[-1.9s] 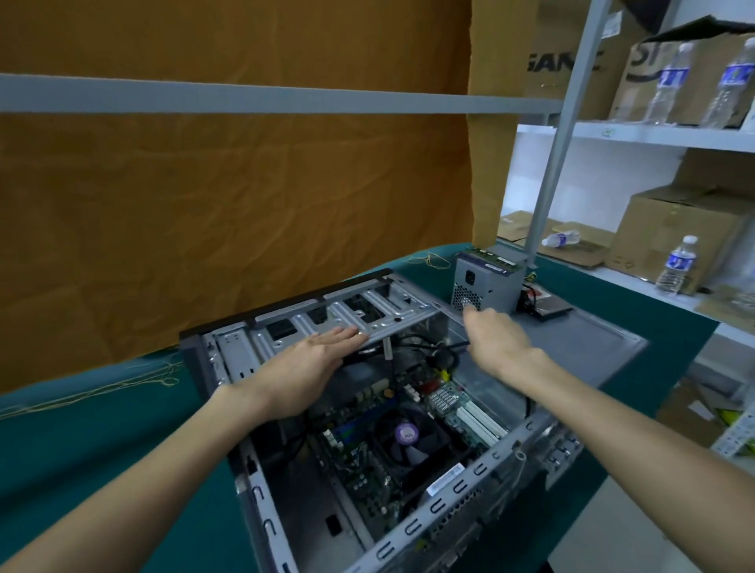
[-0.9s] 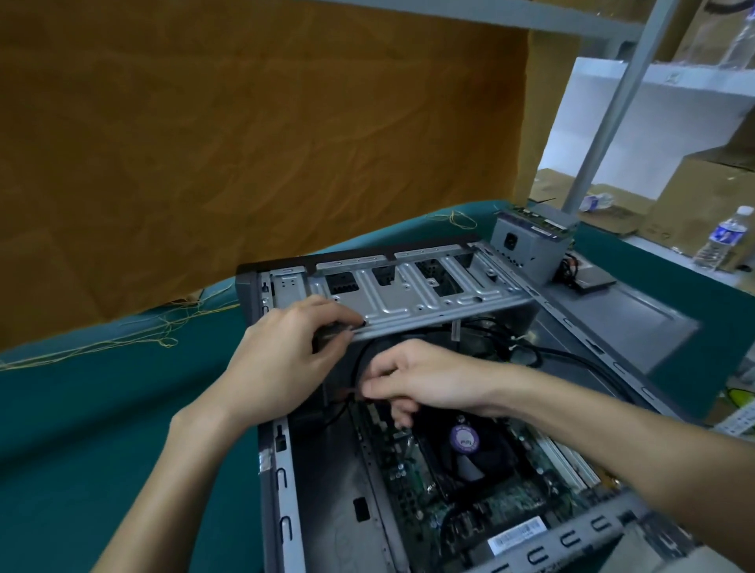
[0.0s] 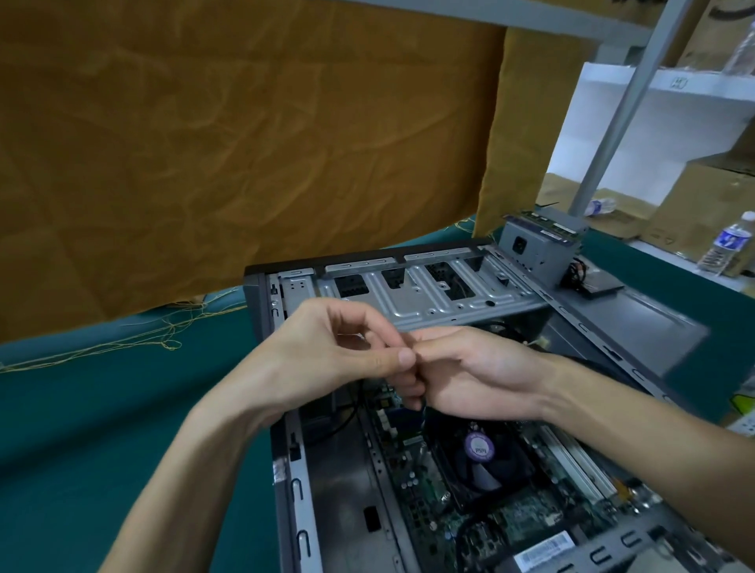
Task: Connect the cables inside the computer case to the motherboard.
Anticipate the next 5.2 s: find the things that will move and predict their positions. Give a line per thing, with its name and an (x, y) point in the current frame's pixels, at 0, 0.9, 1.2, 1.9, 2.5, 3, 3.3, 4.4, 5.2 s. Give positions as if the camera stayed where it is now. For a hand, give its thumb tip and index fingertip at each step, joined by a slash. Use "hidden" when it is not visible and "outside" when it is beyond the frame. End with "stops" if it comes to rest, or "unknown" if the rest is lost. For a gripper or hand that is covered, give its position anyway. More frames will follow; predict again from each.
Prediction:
multicolored fan cable with white connector: (413, 372) (396, 381) (398, 418) (400, 454) (420, 435) (420, 435) (420, 435) (398, 448) (400, 443)
left hand: (409, 357)/(403, 355) (396, 371)/(402, 379) (361, 299)/(370, 302) (365, 316)/(377, 316) (368, 318)/(379, 321) (364, 318)/(376, 321) (365, 318)/(376, 321) (340, 315)/(358, 319) (339, 317)/(359, 322)
right hand: (397, 361)/(375, 364) (397, 381)/(392, 390) (390, 399)/(391, 414) (388, 458)/(423, 436) (392, 400)/(411, 402) (373, 392)/(368, 396) (373, 386)/(368, 396) (395, 451)/(399, 449) (390, 455)/(393, 451)

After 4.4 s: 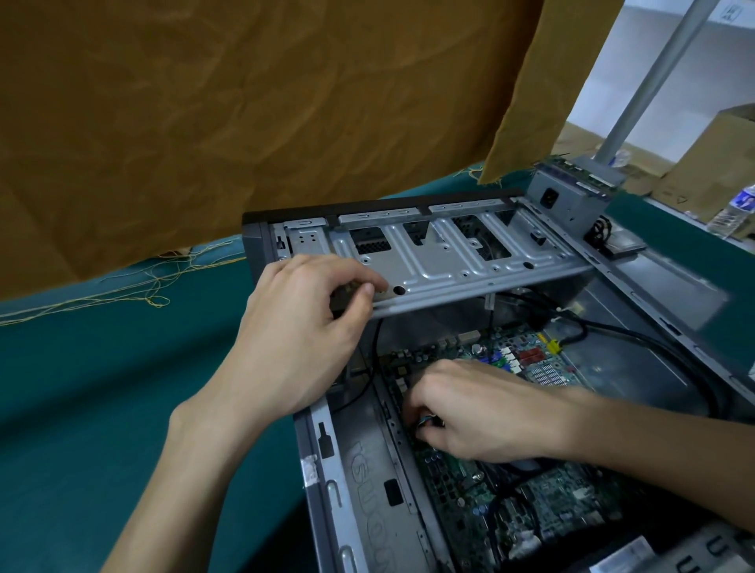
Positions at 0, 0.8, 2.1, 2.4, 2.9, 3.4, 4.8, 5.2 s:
multicolored fan cable with white connector: (425, 422) (426, 416) (427, 429) (428, 426) (445, 417) stops
black cable with green connector: hidden hidden hidden hidden hidden (495, 303) (524, 291) (524, 311)
left hand: (368, 277)/(388, 281) (367, 279)/(389, 285) (367, 279)/(389, 282) (368, 279)/(387, 284) (368, 279)/(387, 284) (384, 290)/(402, 286) (528, 306)/(534, 283) (517, 317)/(530, 315)
right hand: (419, 424)/(422, 421) (413, 427)/(414, 422) (414, 430)/(415, 423) (413, 428)/(414, 422) (394, 368)/(415, 382) (515, 333)/(506, 337) (518, 290)/(483, 294) (517, 317)/(487, 327)

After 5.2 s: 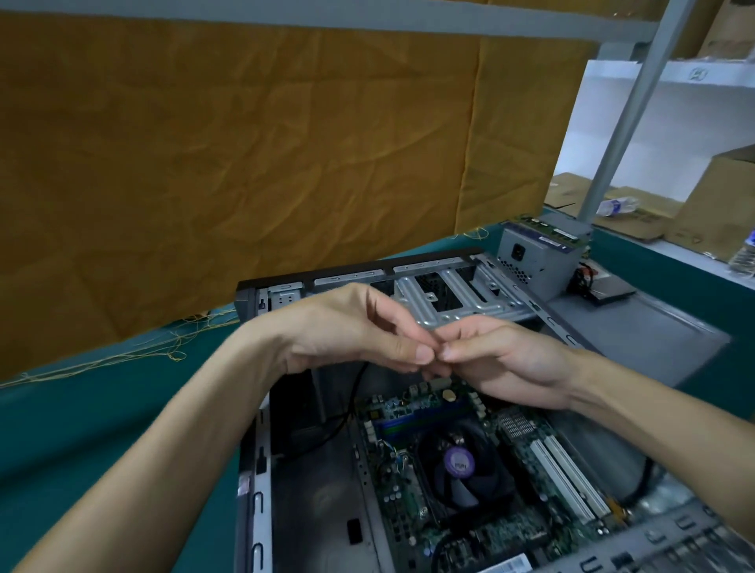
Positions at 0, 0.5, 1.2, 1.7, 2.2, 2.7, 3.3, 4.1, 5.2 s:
black cable with green connector: (436, 354) (400, 415) (363, 413) (368, 404) (361, 406) stops
left hand: (425, 360)/(436, 358) (346, 313)/(361, 313) (325, 328)/(338, 324) (329, 328)/(340, 323) (326, 330)/(339, 327) stops
right hand: (435, 360)/(412, 370) (401, 413)/(417, 430) (371, 415)/(369, 419) (369, 405)/(376, 419) (360, 410)/(356, 412) (364, 407)/(379, 413) (361, 405)/(379, 409) (363, 409)/(374, 408) (364, 410)/(371, 412)

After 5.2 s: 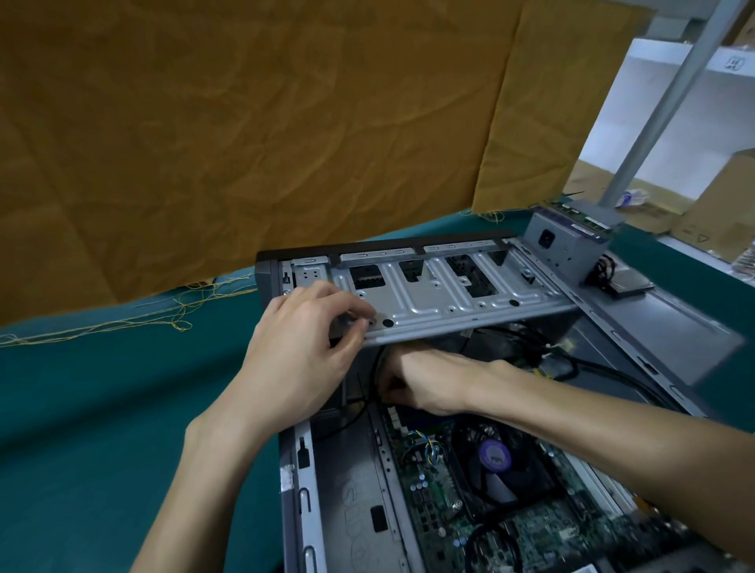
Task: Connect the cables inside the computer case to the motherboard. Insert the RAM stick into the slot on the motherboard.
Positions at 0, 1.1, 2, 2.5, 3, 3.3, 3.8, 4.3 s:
open desktop computer case: (470, 416) (470, 416) (459, 409) (465, 409) (468, 407) (478, 410) (461, 355) (475, 345)
left hand: (363, 313)/(375, 311) (540, 395)/(531, 404) (582, 351)/(557, 358) (553, 379)/(545, 374) (553, 380)/(554, 384) (540, 325)/(550, 311) (513, 274)/(503, 259) (518, 264)/(514, 247)
right hand: (388, 393)/(394, 395) (584, 274)/(565, 273) (595, 285)/(567, 293) (588, 288)/(568, 295) (569, 288)/(570, 295) (571, 289)/(589, 320) (539, 253)/(554, 277) (578, 231)/(584, 217)

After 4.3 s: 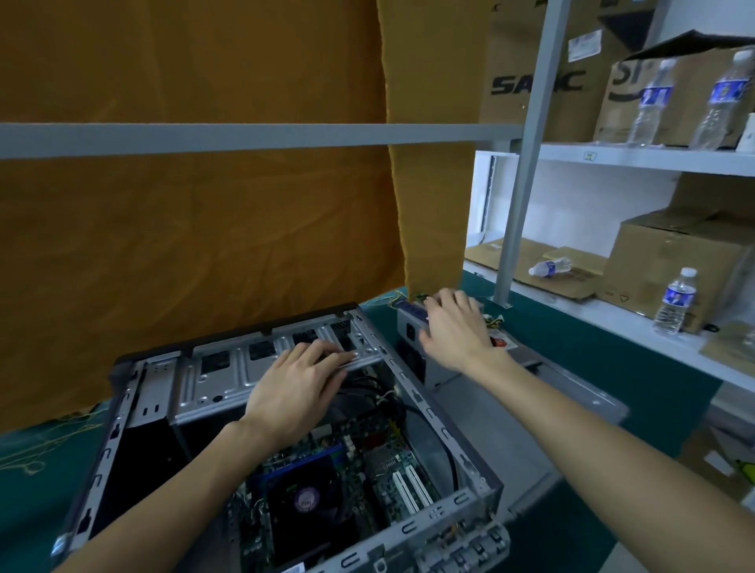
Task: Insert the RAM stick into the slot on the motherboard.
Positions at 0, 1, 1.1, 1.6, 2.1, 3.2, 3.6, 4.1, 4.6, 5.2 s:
blue RAM stick: (415, 312) (321, 336) (314, 344) (324, 308) (329, 369) (328, 320) (274, 450) (273, 461) (275, 463) (283, 467)
left hand: (345, 369)/(351, 350) (280, 302)/(293, 306) (281, 302)/(292, 307) (302, 315)/(308, 319) (267, 354)/(272, 344) (279, 434)/(279, 446) (251, 497)/(243, 497) (243, 533)/(248, 470) stops
right hand: (423, 324)/(432, 309) (316, 342)/(318, 338) (312, 345)/(313, 355) (325, 309)/(321, 322) (306, 368)/(288, 363) (319, 322)/(316, 314) (288, 443)/(286, 452) (283, 447)/(275, 456) (284, 446)/(275, 456) (284, 454)/(274, 452)

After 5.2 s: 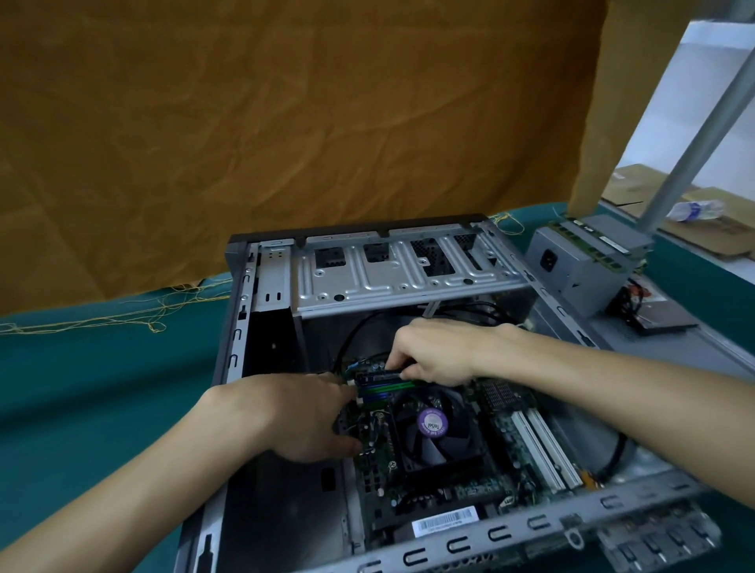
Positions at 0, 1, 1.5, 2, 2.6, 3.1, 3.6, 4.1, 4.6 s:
left hand: (366, 440)/(365, 379) (368, 444)/(373, 360) (365, 447)/(370, 362) (388, 425)/(364, 387) (353, 367)/(361, 377) (374, 364)/(348, 382) (381, 367)/(353, 389) (385, 366)/(348, 388) (357, 363)/(365, 356)
right hand: (398, 368)/(383, 362) (437, 360)/(438, 360) (437, 359)/(430, 358) (445, 358)/(448, 366) (379, 369)/(389, 362) (420, 357)/(461, 355) (424, 361)/(466, 364) (421, 362)/(463, 358) (437, 360)/(434, 357)

